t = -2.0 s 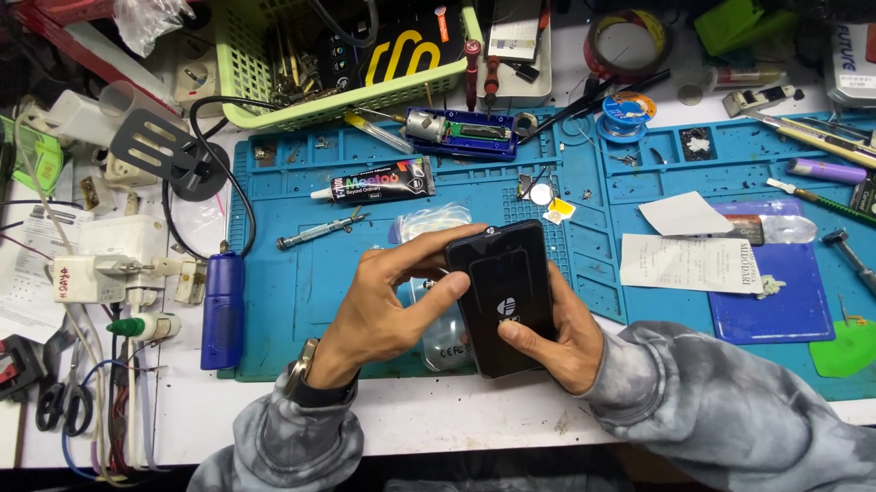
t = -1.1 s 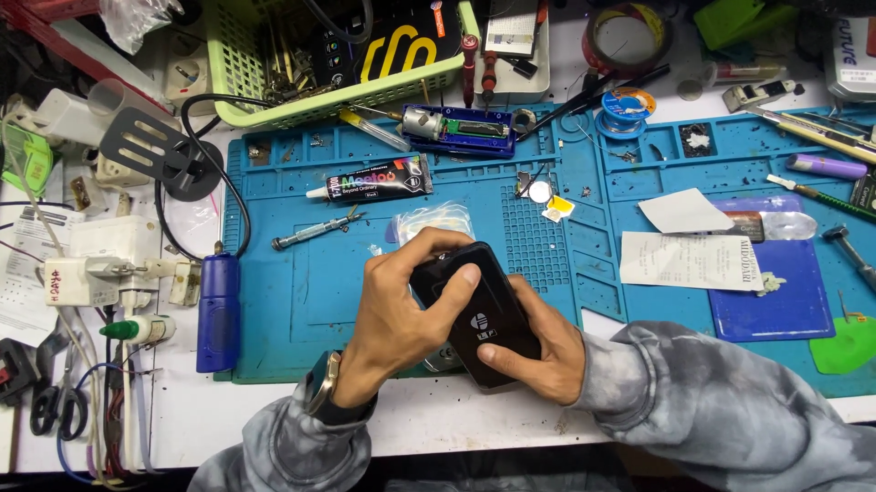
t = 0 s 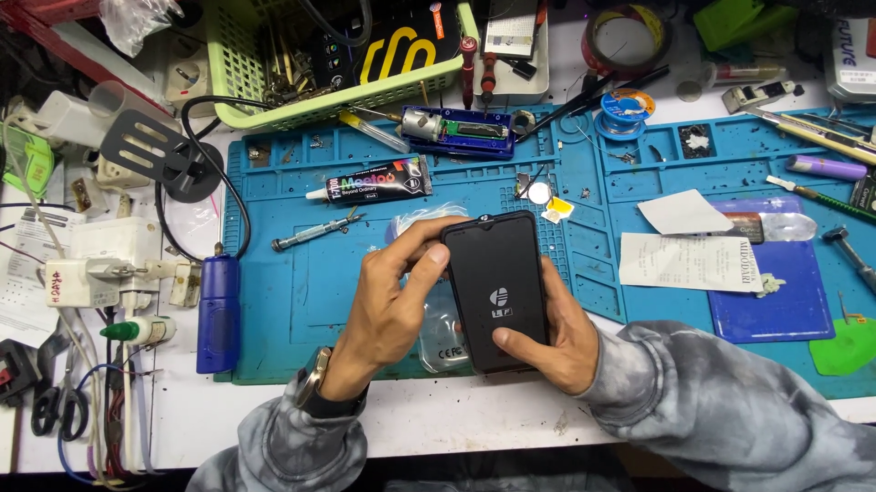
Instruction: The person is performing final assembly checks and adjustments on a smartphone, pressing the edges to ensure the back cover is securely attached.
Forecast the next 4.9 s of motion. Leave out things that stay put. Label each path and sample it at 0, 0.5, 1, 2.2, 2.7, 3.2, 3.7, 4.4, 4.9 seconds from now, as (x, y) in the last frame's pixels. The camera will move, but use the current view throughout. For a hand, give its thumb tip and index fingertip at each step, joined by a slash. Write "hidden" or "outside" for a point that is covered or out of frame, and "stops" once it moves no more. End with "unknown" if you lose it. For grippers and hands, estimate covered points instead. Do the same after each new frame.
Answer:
black smartphone: (497, 292) (497, 294) (500, 298) (484, 315) (483, 315) (479, 321) (485, 312) (491, 305) (481, 315)
left hand: (440, 248)/(473, 216) (443, 250)/(473, 221) (428, 241)/(469, 226) (440, 257)/(443, 279) (434, 258)/(446, 270) (402, 216)/(419, 267) (394, 220)/(423, 219) (429, 240)/(474, 245) (499, 299)/(475, 220)
right hand: (493, 335)/(495, 264) (498, 333)/(497, 265) (505, 328)/(497, 265) (495, 323)/(481, 274) (486, 324)/(471, 286) (492, 328)/(477, 277) (498, 321)/(499, 260) (503, 307)/(485, 273) (493, 323)/(492, 265)

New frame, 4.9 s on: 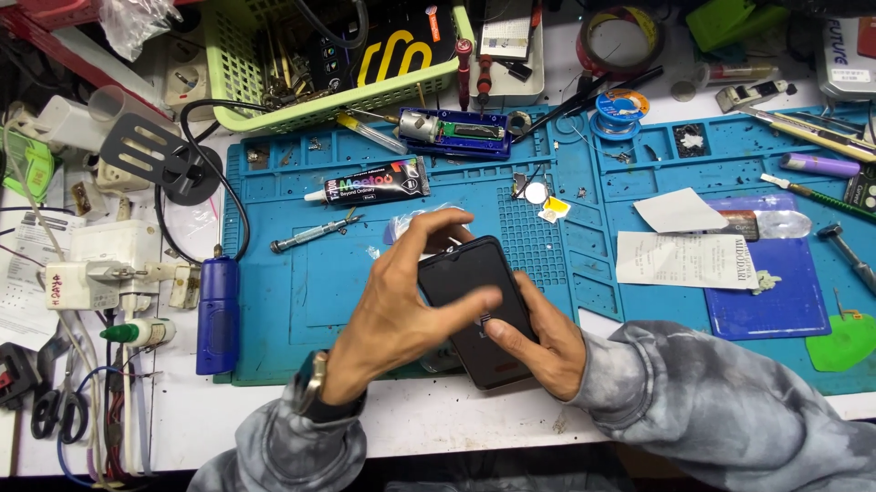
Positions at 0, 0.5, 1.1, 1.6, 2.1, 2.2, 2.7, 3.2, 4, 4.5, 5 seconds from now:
black smartphone: (479, 313) (471, 324) (470, 332) (470, 333) (511, 211) (550, 215) (593, 221) (574, 237) (574, 239) (557, 252) (561, 252)
left hand: (497, 295)/(473, 218) (457, 263)/(471, 257) (454, 271)/(464, 274) (456, 260)/(455, 286) (411, 218)/(428, 214) (453, 239)/(469, 231) (504, 290)/(514, 270) (499, 274)/(499, 281) (502, 285)/(508, 275) (496, 269)/(489, 295) (500, 277)/(500, 291)
right hand: (492, 320)/(490, 263) (483, 333)/(470, 297) (481, 341)/(472, 315) (478, 341)/(467, 316) (559, 240)/(574, 192) (573, 232)/(598, 178) (574, 234)/(601, 187) (558, 248)/(578, 202) (560, 248)/(581, 200) (547, 261)/(569, 209) (547, 263)/(569, 212)

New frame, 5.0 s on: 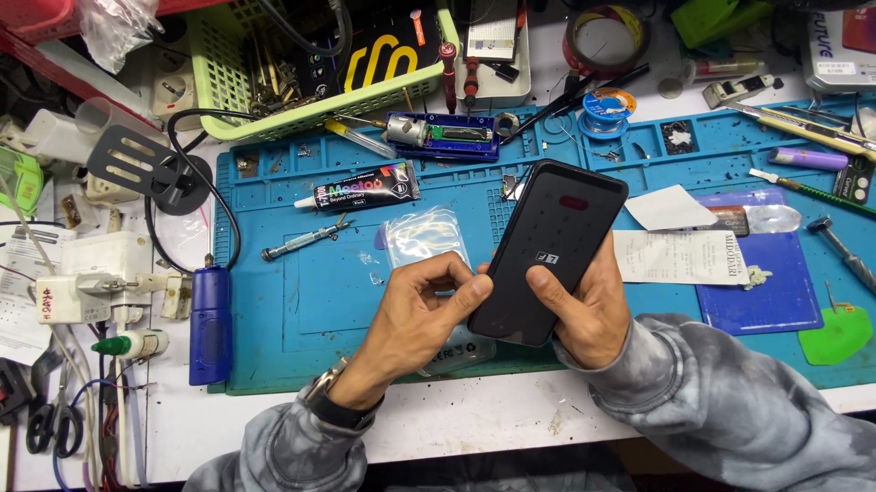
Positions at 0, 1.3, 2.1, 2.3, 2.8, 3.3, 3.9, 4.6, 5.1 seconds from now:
black smartphone: (547, 253) (540, 267) (539, 265) (528, 274) (523, 274) (521, 279) (519, 285) (506, 302) (499, 310)
left hand: (487, 280)/(488, 293) (487, 286)/(478, 319) (484, 310)/(481, 313) (482, 278)/(471, 326) (478, 280)/(470, 325) (479, 305)/(463, 332) (477, 284)/(468, 335) (465, 316)/(462, 204) (460, 324)/(466, 222)
right hand: (533, 264)/(554, 213) (526, 282)/(544, 220) (523, 284)/(538, 214) (519, 289)/(532, 224) (520, 285)/(527, 228) (518, 291)/(524, 233) (513, 299)/(516, 235) (503, 315)/(504, 239) (497, 325)/(496, 252)

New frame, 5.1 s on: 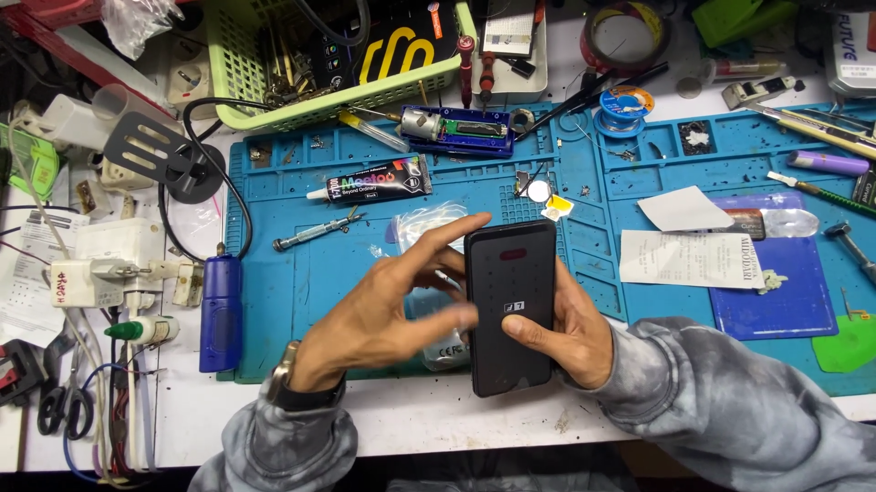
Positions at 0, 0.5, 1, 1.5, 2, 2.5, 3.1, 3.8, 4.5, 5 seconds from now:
black smartphone: (512, 306) (505, 315) (509, 315) (506, 317) (508, 316) (500, 320) (507, 315) (501, 320) (504, 318) (493, 332)
left hand: (474, 318)/(483, 217) (457, 286)/(470, 252) (465, 325)/(482, 226) (467, 321)/(483, 237) (465, 330)/(484, 237) (438, 262)/(476, 244) (462, 288)/(477, 254) (454, 273)/(476, 265) (465, 319)/(477, 244) (445, 265)/(440, 310)
right hand: (509, 321)/(510, 248) (502, 332)/(499, 257) (512, 331)/(505, 250) (507, 332)/(501, 259) (507, 332)/(504, 260) (501, 339)/(496, 256) (494, 337)/(493, 266) (500, 341)/(492, 264) (505, 334)/(499, 266) (494, 352)/(483, 280)

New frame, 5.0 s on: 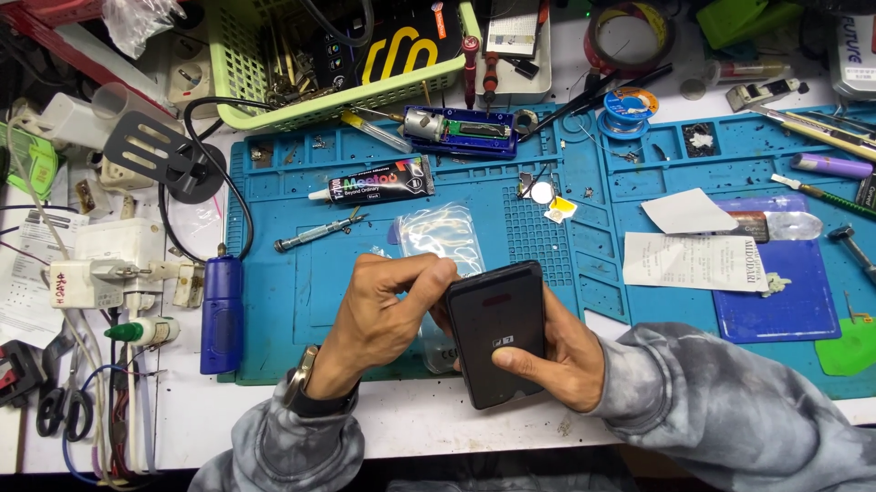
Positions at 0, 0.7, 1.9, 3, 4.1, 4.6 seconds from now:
black smartphone: (498, 335) (506, 328) (506, 338) (493, 345) (499, 354) (499, 354)
left hand: (451, 267)/(445, 313) (454, 289)/(475, 275) (470, 288)/(443, 317) (443, 253)/(446, 273) (449, 316)/(476, 313) (452, 312)/(476, 312)
right hand: (499, 355)/(487, 282) (507, 350)/(503, 279) (502, 356)/(490, 294) (491, 363)/(479, 315) (495, 370)/(488, 329) (493, 370)/(486, 327)

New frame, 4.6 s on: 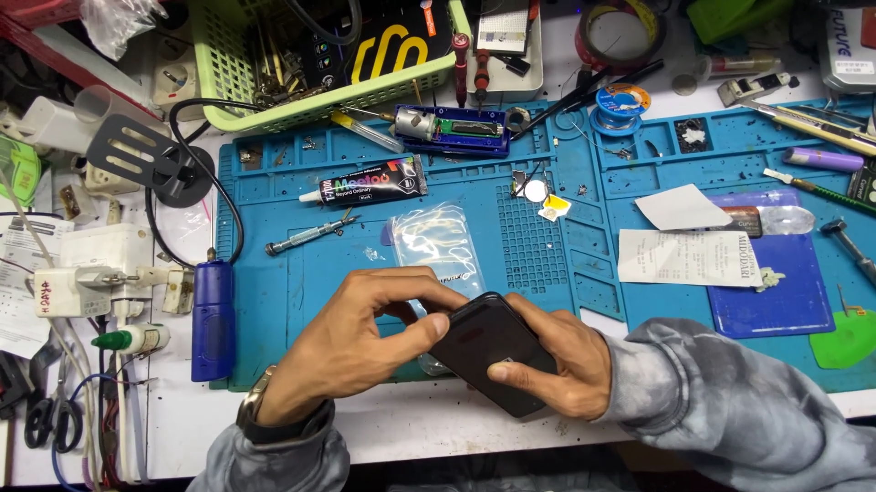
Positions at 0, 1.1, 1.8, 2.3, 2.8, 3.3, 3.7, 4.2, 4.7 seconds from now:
black smartphone: (495, 354) (486, 362) (491, 360) (484, 367) (497, 362) (492, 364) (525, 355) (524, 355) (518, 346)
left hand: (447, 313)/(471, 312) (489, 291)/(444, 337) (479, 308)/(470, 326) (457, 266)/(455, 199) (466, 316)/(492, 303) (424, 251)/(432, 198) (501, 390)/(491, 337) (493, 372)/(494, 340) (450, 338)/(485, 318)
right hand: (489, 370)/(482, 326) (485, 382)/(471, 327) (491, 376)/(482, 333) (490, 381)/(480, 350) (499, 379)/(493, 297) (498, 378)/(496, 300) (517, 376)/(523, 337) (514, 374)/(521, 342) (520, 369)/(525, 320)

